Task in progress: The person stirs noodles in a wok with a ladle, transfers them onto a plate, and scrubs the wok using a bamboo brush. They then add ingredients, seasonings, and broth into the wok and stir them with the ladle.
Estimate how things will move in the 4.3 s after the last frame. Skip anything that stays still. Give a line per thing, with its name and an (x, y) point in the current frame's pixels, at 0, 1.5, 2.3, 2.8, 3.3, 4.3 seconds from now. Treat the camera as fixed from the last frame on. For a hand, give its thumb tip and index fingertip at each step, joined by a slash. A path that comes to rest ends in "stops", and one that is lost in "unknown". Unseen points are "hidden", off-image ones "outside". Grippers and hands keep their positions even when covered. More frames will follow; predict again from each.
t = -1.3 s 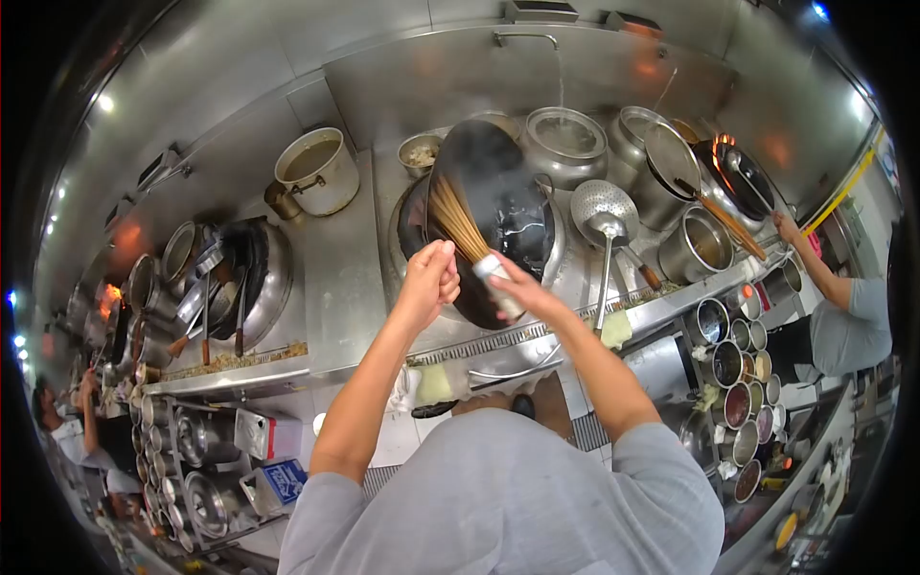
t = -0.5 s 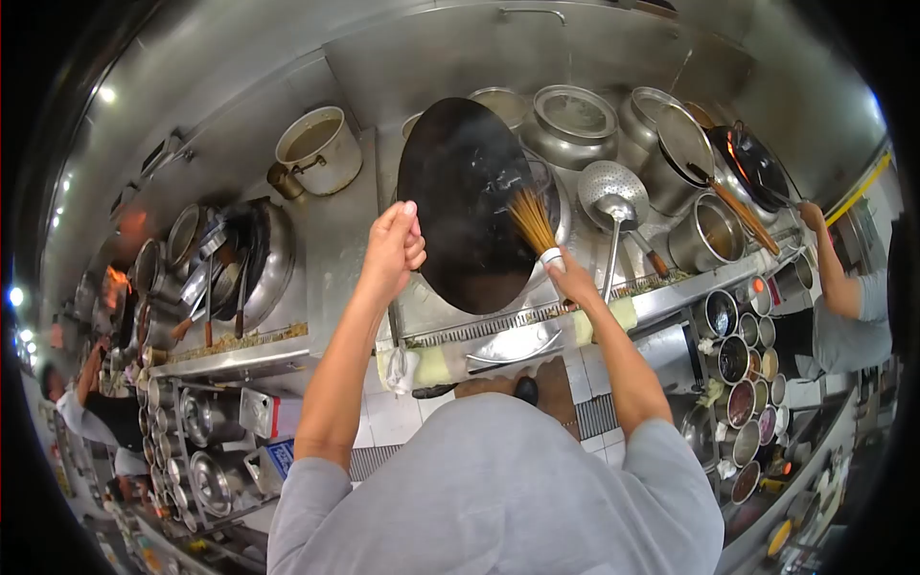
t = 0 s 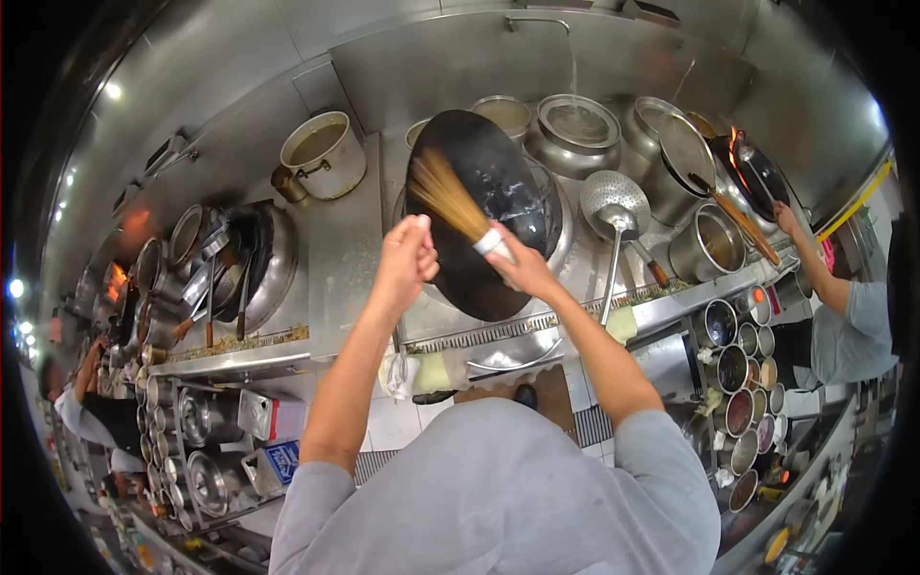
black wok: (477, 213) (456, 217) (484, 205) (482, 209) (482, 204) (483, 202)
bamboo wok brush: (466, 213) (577, 241) (580, 295) stops
long-handled steel ladle: (614, 264) (614, 264) (611, 259) (612, 253) (605, 260) (568, 529)
left hand: (425, 214)/(423, 241) (375, 209)/(376, 231) (476, 286)/(469, 269) (496, 286)/(492, 285) (504, 278)/(501, 274) (496, 308)/(505, 279)
right hand: (496, 248)/(507, 215) (585, 273)/(596, 256) (585, 323)/(597, 309) (607, 302)/(615, 298) (594, 326)/(600, 321) (548, 530)/(547, 534)

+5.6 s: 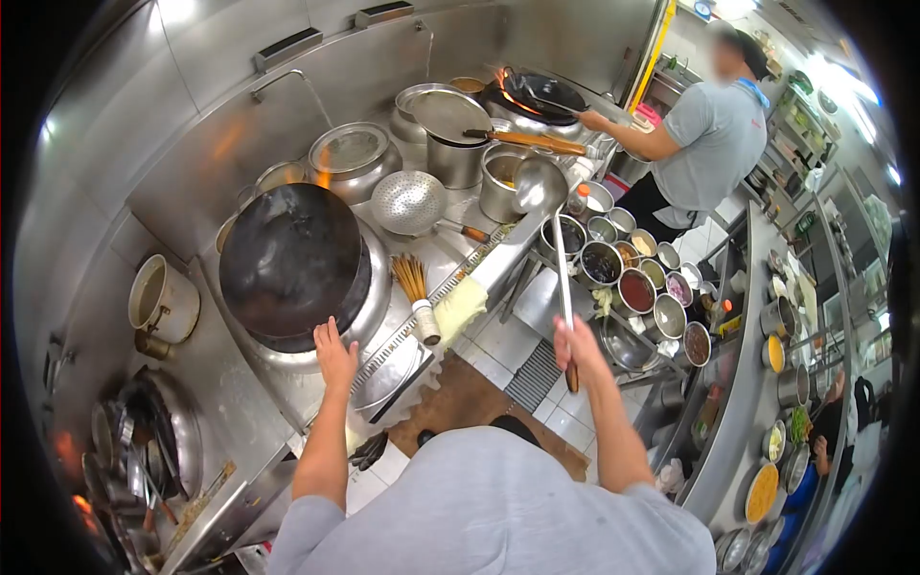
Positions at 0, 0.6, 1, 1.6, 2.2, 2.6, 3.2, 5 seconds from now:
long-handled steel ladle: (559, 252) (536, 181) (552, 181) (413, 220) (332, 289) (343, 298) stops
pinch of chopped red onion: hidden hidden hidden hidden hidden hidden (666, 296) (280, 287)
right hand: (560, 318)/(562, 323) (545, 191)/(550, 194) (570, 191)/(573, 195) (448, 237)/(432, 241) (379, 312)/(373, 293) (592, 313)/(591, 301) (669, 293)/(676, 286) (323, 243)/(323, 209)

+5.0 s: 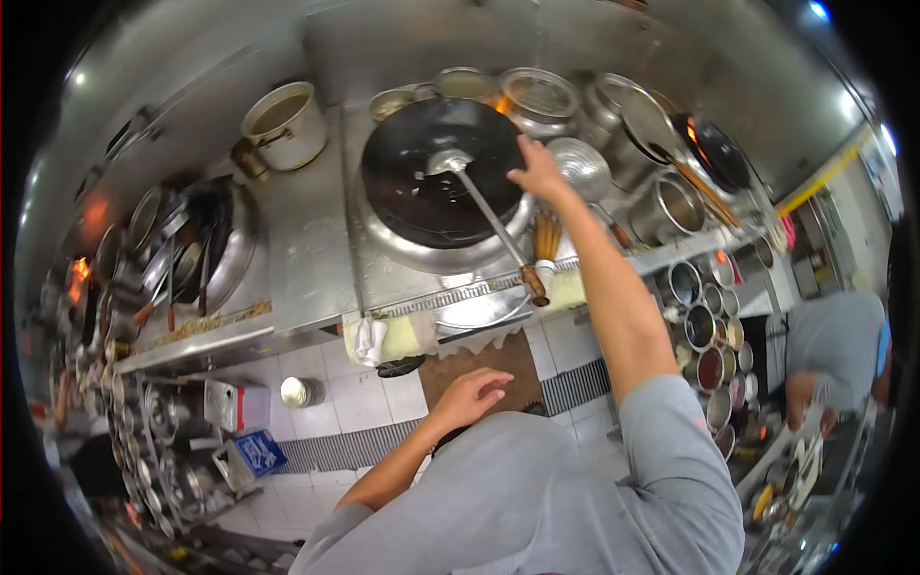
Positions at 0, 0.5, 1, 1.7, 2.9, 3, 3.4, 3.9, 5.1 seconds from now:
small steel bowl: outside outside outside (695, 567) (457, 138) (464, 132) (483, 181) (668, 387) hidden
chopped mixed vegetables: outside outside outside (691, 565) (451, 192) (457, 186) stops
left hand: (502, 392)/(510, 377) (581, 452)/(606, 435) (594, 496)/(605, 482) (474, 457)/(474, 448) (390, 493)/(388, 484) (393, 490)/(391, 480) (355, 421)/(353, 412) (424, 430)/(430, 424) (490, 429)/(492, 424)
right hand: (515, 159)/(528, 130) (586, 424)/(583, 414) (688, 573)/(699, 574) (679, 566)/(682, 569) (494, 155)/(466, 158) (504, 148)/(477, 149) (513, 197)/(488, 200) (650, 422)/(661, 418) (635, 500)/(645, 486)

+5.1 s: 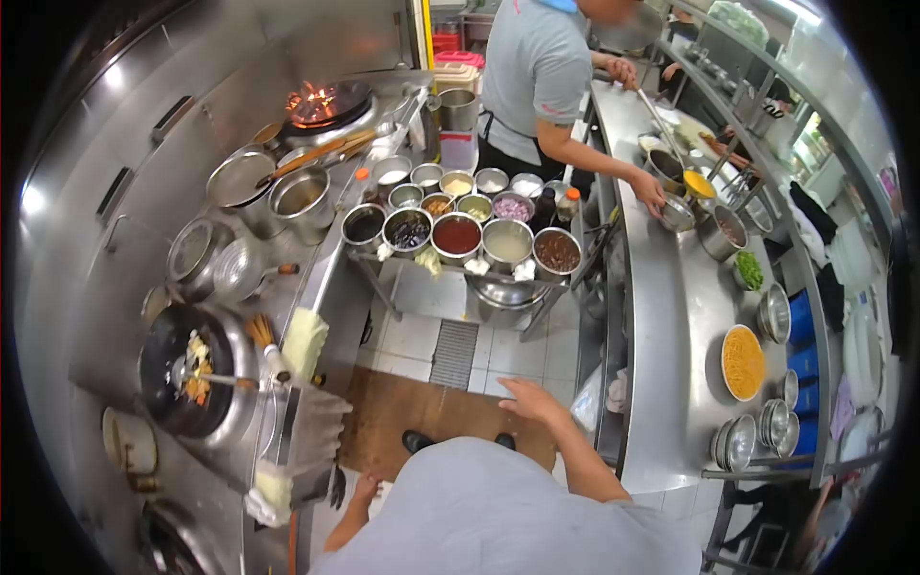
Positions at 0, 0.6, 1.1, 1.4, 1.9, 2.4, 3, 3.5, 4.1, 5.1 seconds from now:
long-handled steel ladle: (218, 378) (218, 378) (218, 378) (218, 378) (218, 378) (218, 378) (218, 378) (218, 378) (203, 359) hidden
orange-capped bottle of amber liquid: (365, 185) (365, 185) (371, 171) (299, 88) (180, 334) (193, 314) (354, 168) (356, 185) stops
left hand: (380, 470)/(382, 465) (333, 491)/(330, 485) (319, 486)/(315, 483) (286, 464)/(281, 457) (277, 519)/(267, 512) (263, 518)/(255, 511) (290, 505)/(285, 497) (317, 533)/(314, 530) (330, 565)/(327, 560) unknown
right hand: (500, 400)/(501, 378) (368, 234)/(364, 206) (361, 178)/(362, 169) (295, 120)/(299, 104) (197, 321)/(180, 310) (210, 318)/(213, 293) (346, 162)/(367, 148) (250, 345)/(254, 345) (179, 418)/(181, 409) unknown

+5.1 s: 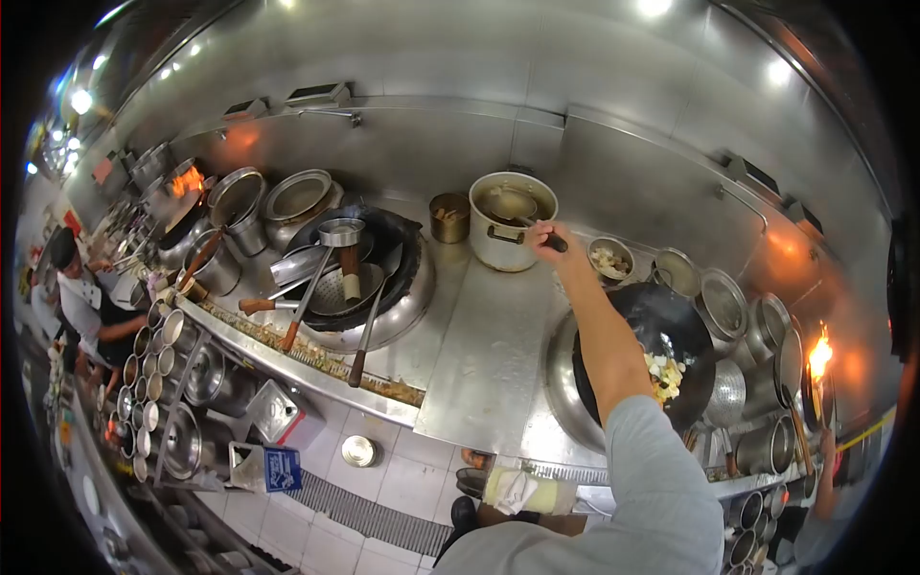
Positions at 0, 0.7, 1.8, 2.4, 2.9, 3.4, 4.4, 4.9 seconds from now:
long-handled steel ladle: hidden (683, 349) (675, 424) (689, 443) (706, 432) (590, 248) (593, 243) (687, 379)

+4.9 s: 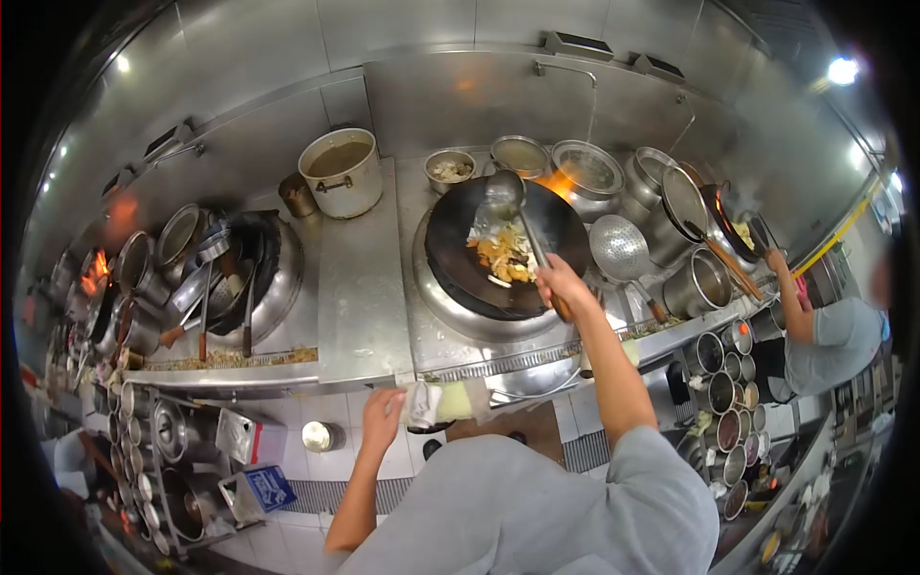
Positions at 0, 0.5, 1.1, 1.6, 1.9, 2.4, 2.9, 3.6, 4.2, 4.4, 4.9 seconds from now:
long-handled steel ladle: (528, 234) (564, 253) (559, 293) (630, 294) (710, 396) (680, 496) (702, 380) (770, 438) stops
left hand: (402, 394)/(403, 389) (537, 336)/(534, 307) (523, 336)/(518, 308) (523, 334)/(520, 310) (552, 347)/(557, 321) (655, 490)/(653, 482) (709, 381)/(706, 379) (771, 447)/(763, 442) stops
right hand: (536, 265)/(534, 260) (569, 291)/(571, 270) (575, 344)/(578, 316) (619, 356)/(641, 331) (676, 446)/(679, 439) (665, 534)/(662, 527) (728, 454)/(730, 439) (778, 453)/(775, 453) (786, 448)/(783, 447) (791, 448)/(789, 446) (790, 464)/(787, 461)

